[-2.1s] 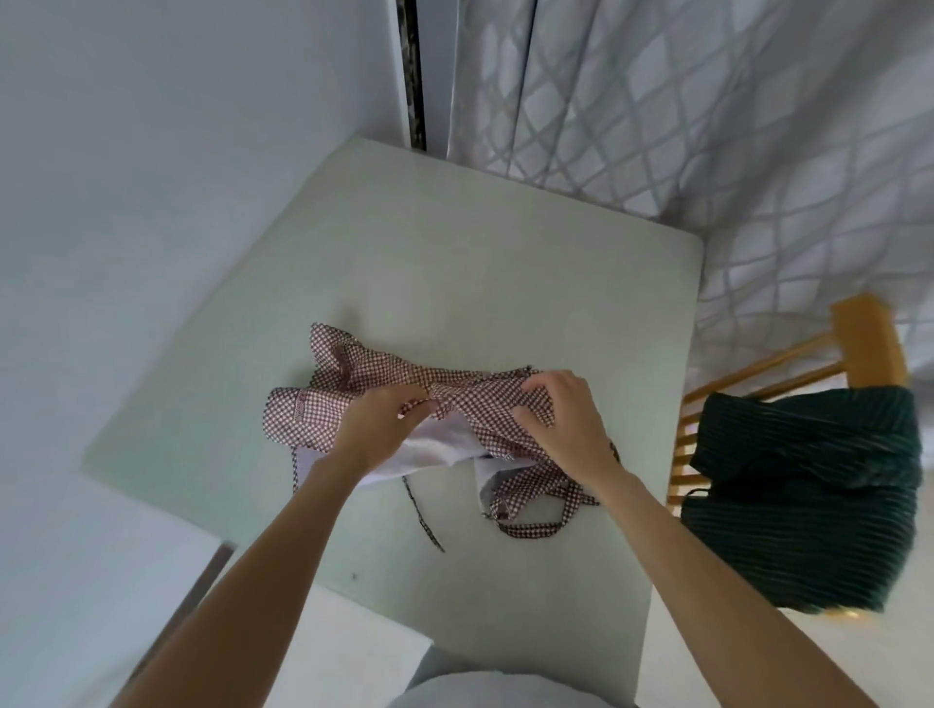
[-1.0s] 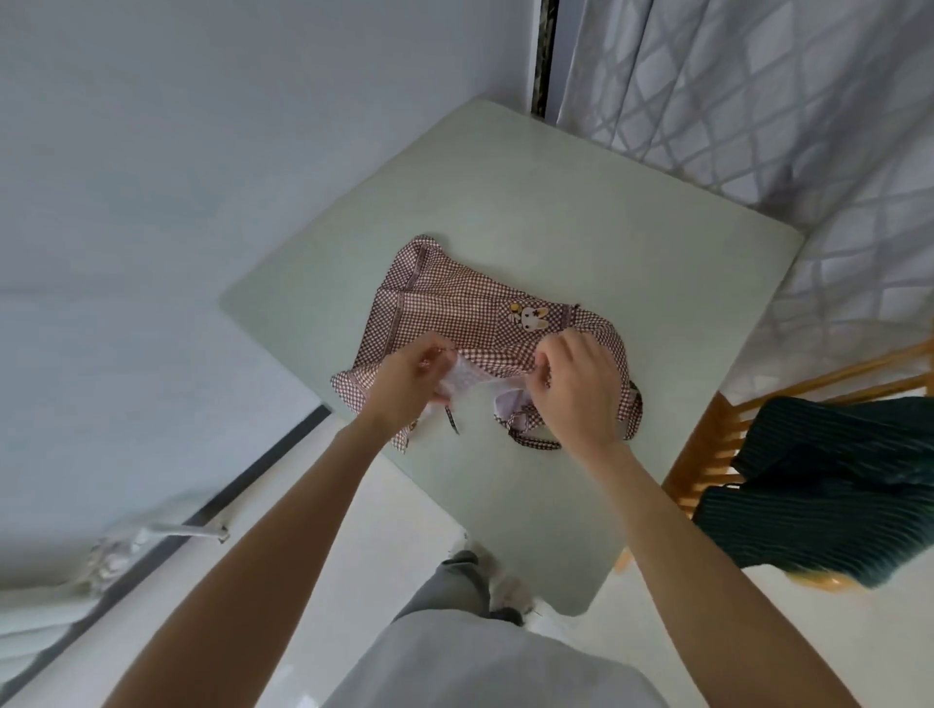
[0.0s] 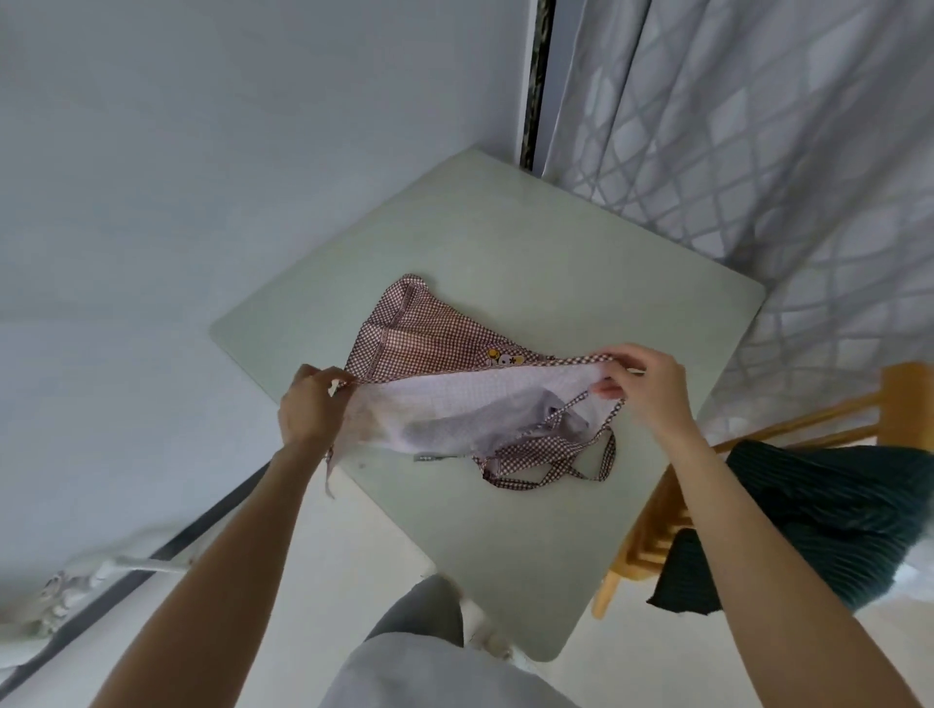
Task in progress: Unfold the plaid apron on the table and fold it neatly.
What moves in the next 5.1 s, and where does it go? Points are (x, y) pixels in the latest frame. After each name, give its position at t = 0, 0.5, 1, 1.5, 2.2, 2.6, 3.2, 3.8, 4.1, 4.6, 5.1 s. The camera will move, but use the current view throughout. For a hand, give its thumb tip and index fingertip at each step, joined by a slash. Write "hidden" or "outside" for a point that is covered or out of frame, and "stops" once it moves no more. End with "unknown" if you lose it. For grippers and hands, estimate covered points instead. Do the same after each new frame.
red and white plaid apron: (467, 387) (493, 296) (501, 283) (503, 284) (493, 279) (494, 259) (498, 243) (518, 265) (534, 272) (533, 271) (571, 264)
left hand: (353, 383)/(350, 379) (401, 222)/(410, 207) (473, 206)/(471, 202) (490, 244)/(487, 221) (463, 222)/(454, 215) (497, 236)/(496, 226) (502, 344)/(524, 295) (564, 344)/(574, 311) (591, 348)/(598, 311) (574, 297)/(572, 295) (676, 328)/(682, 315)
right hand: (602, 364)/(593, 357) (622, 221)/(620, 224) (605, 234)/(606, 224) (555, 267)/(587, 245) (540, 278)/(557, 255) (541, 279)/(555, 266) (638, 311)/(634, 323) (571, 383)/(609, 356) (597, 389)/(634, 393) (675, 358)/(681, 352) (650, 390)/(662, 396)

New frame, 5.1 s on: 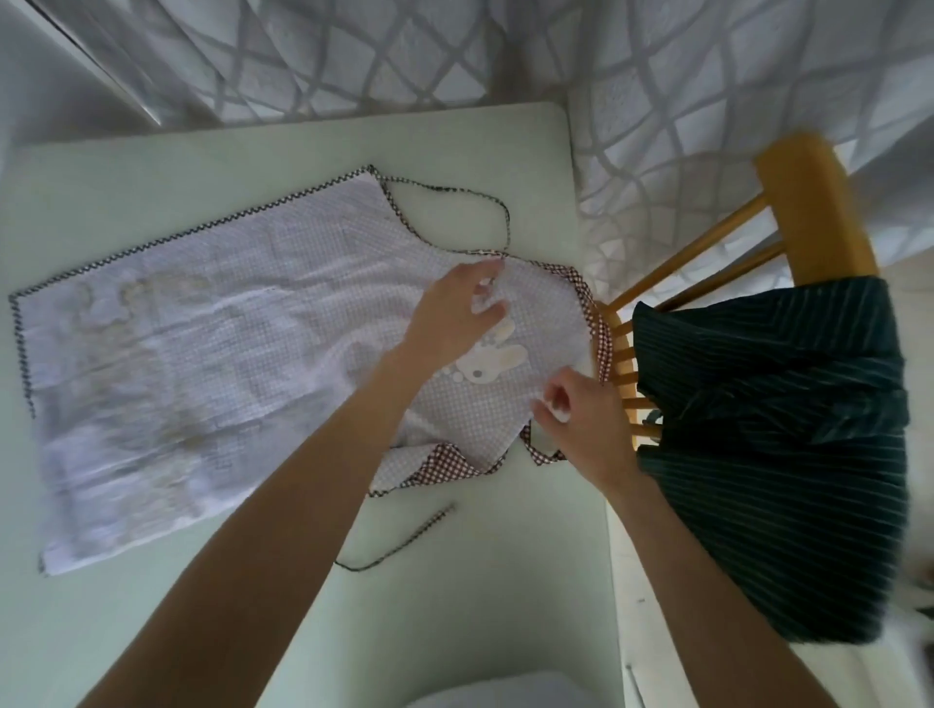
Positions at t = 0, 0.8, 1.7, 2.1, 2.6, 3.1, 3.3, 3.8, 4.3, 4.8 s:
red and white plaid apron: (299, 358) (311, 407) (227, 419) (236, 491) (260, 614) outside outside (247, 703) (214, 540) (260, 423)
left hand: (507, 306)/(501, 270) (493, 524)/(489, 499) (306, 524)/(290, 504) (225, 656)/(213, 652) outside outside outside outside outside (61, 409)/(60, 409)
right hand: (532, 403)/(549, 404) (595, 490)/(578, 465) (360, 513)/(372, 508) (452, 573)/(436, 570) (515, 610)/(509, 605) (513, 643)/(494, 654) (519, 637)/(493, 666) (514, 640)/(511, 628) (375, 350)/(379, 339) (340, 239)/(354, 240)

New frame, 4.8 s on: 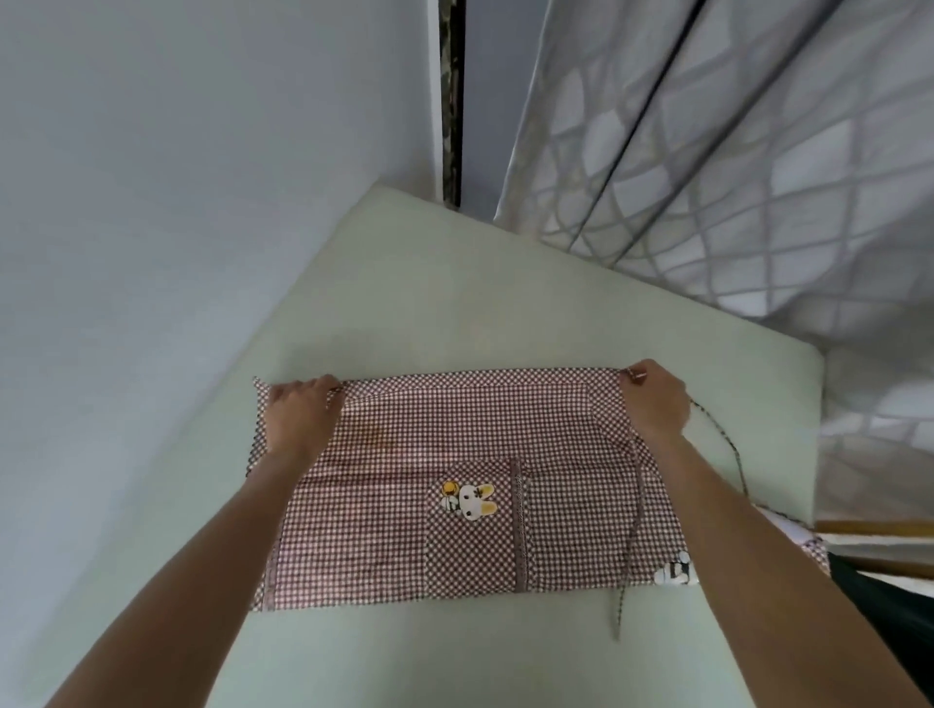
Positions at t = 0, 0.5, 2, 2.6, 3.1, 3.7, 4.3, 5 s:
red and white plaid apron: (496, 489) (488, 488) (527, 488) (539, 488) (561, 492) (560, 469) (574, 482) (551, 476)
left hand: (340, 392)/(331, 388) (349, 403)/(338, 397) (666, 567)/(654, 481) (664, 578)/(653, 487) (701, 517)/(712, 489) (734, 440)/(734, 407) (729, 545)/(712, 478) (744, 557)/(718, 477)
right hand: (625, 372)/(625, 375) (614, 385)/(620, 375) (748, 574)/(786, 545) (788, 534)/(784, 534) (800, 543)/(813, 536) (789, 544)/(789, 547) (856, 524)/(853, 529) (842, 464)/(844, 459)

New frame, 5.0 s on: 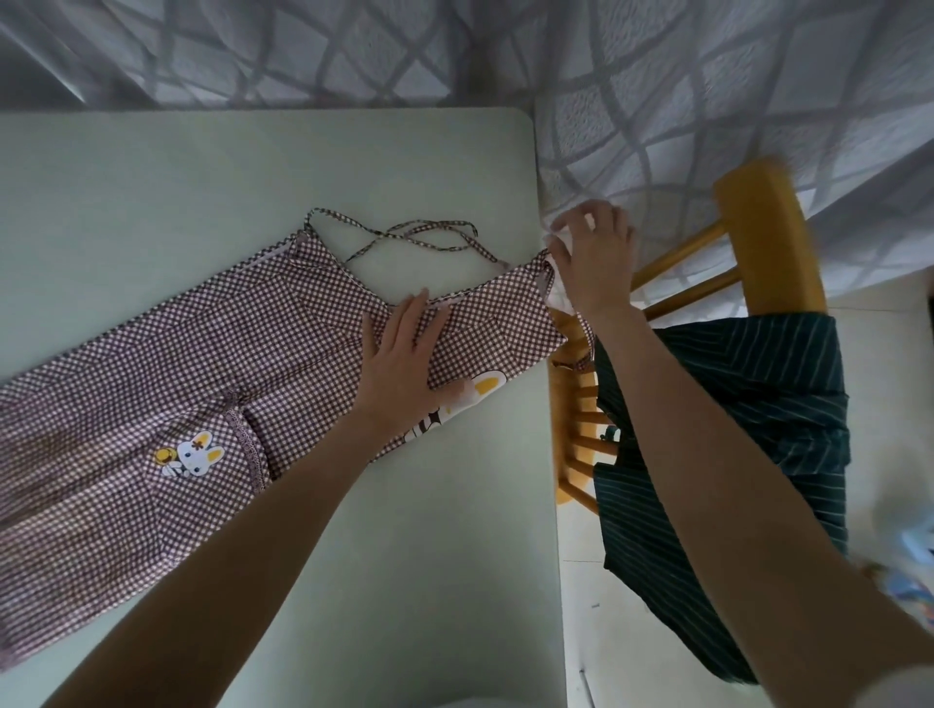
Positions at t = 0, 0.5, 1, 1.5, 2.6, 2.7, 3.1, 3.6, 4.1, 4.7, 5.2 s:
red and white plaid apron: (248, 394) (252, 394) (266, 413) (224, 432) (191, 470) (202, 490) (219, 487) (231, 510) (164, 499) (221, 454) (217, 449)
left hand: (472, 381)/(441, 308) (459, 388)/(424, 312) (269, 492)/(252, 460) outside (68, 693)/(58, 670) (77, 701)/(75, 671) outside outside outside outside (116, 507)/(135, 483)
right hand: (555, 236)/(564, 229) (549, 319)/(562, 325) (380, 449)/(378, 432) (151, 610)/(129, 581) (167, 618)/(186, 603) (166, 642)/(186, 628) (290, 584)/(301, 557) (343, 571)/(341, 560) (235, 427)/(249, 412) (253, 349)/(275, 342) (313, 424)/(314, 395)

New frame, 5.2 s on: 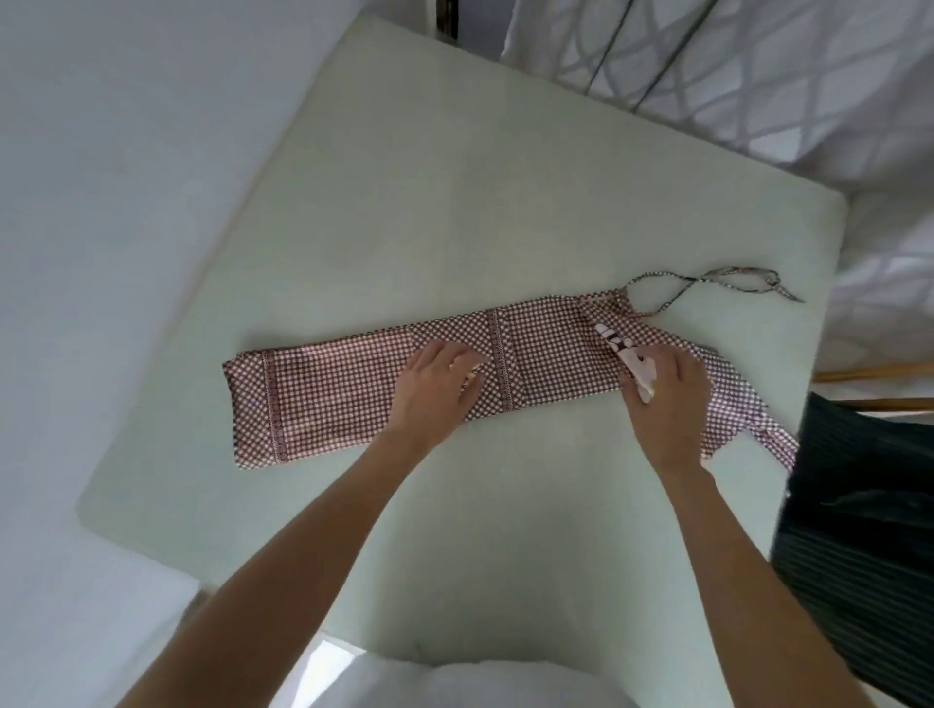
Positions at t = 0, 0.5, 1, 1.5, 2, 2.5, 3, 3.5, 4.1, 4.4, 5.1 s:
red and white plaid apron: (504, 362) (470, 374) (477, 388) (492, 374) (494, 384) (523, 386) (523, 386) (508, 388) (564, 372) (576, 371) (585, 377)
left hand: (476, 373)/(477, 361) (544, 416)/(543, 408) (605, 352)/(598, 348) (662, 334)/(660, 324) (644, 402)/(636, 367) (551, 401)/(541, 373) (302, 449)/(287, 428) (226, 433)/(210, 433) (560, 398)/(553, 357) (620, 443)/(614, 413) (486, 441)/(445, 420)
right hand: (628, 377)/(645, 354) (751, 407)/(753, 412) (766, 381)/(774, 368) (785, 411)/(792, 398) (775, 379)/(784, 348) (647, 422)/(637, 400) (440, 434)/(448, 421) (395, 452)/(406, 400) (600, 449)/(593, 423) (678, 450)/(673, 433) (604, 413)/(624, 407)

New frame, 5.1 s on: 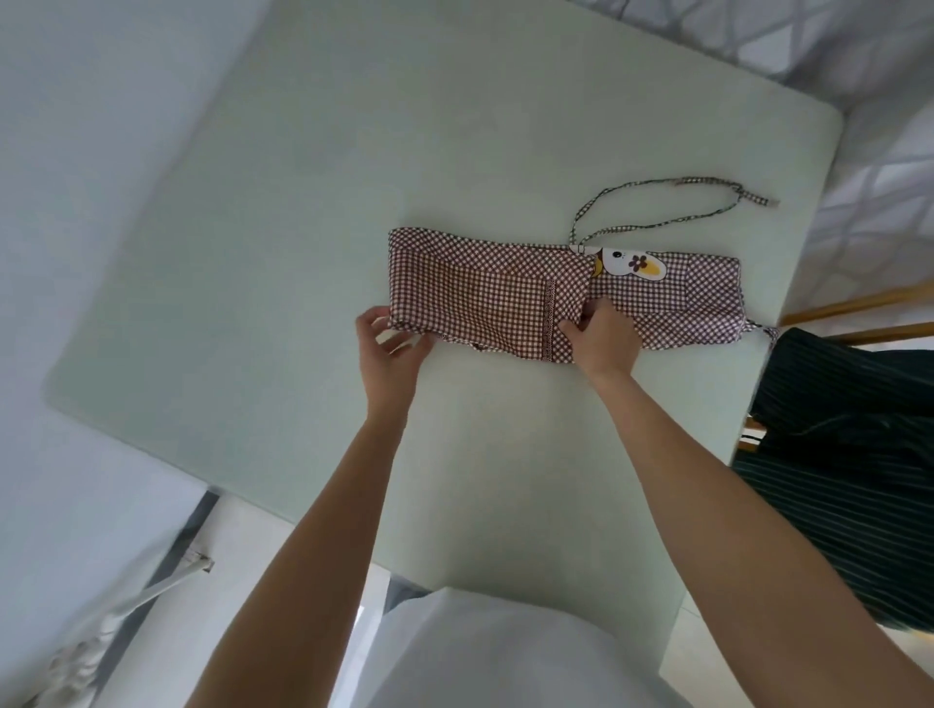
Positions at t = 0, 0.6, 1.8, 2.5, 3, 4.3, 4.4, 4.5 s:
red and white plaid apron: (555, 299) (579, 317) (614, 355) (628, 374) (683, 361) (683, 342) stops
left hand: (434, 332)/(394, 311) (435, 356)/(465, 340) (484, 389)/(483, 380) (533, 466)/(525, 462) (648, 346)/(651, 339) (618, 408)/(648, 336) (610, 403)/(640, 334) (610, 394)/(635, 334)
right hand: (562, 319)/(584, 315) (688, 327)/(711, 317) (627, 392)/(625, 395) (658, 447)/(656, 427) (701, 434)/(703, 424) (689, 433)/(707, 387) (702, 422)/(717, 389) (717, 411)/(720, 393)

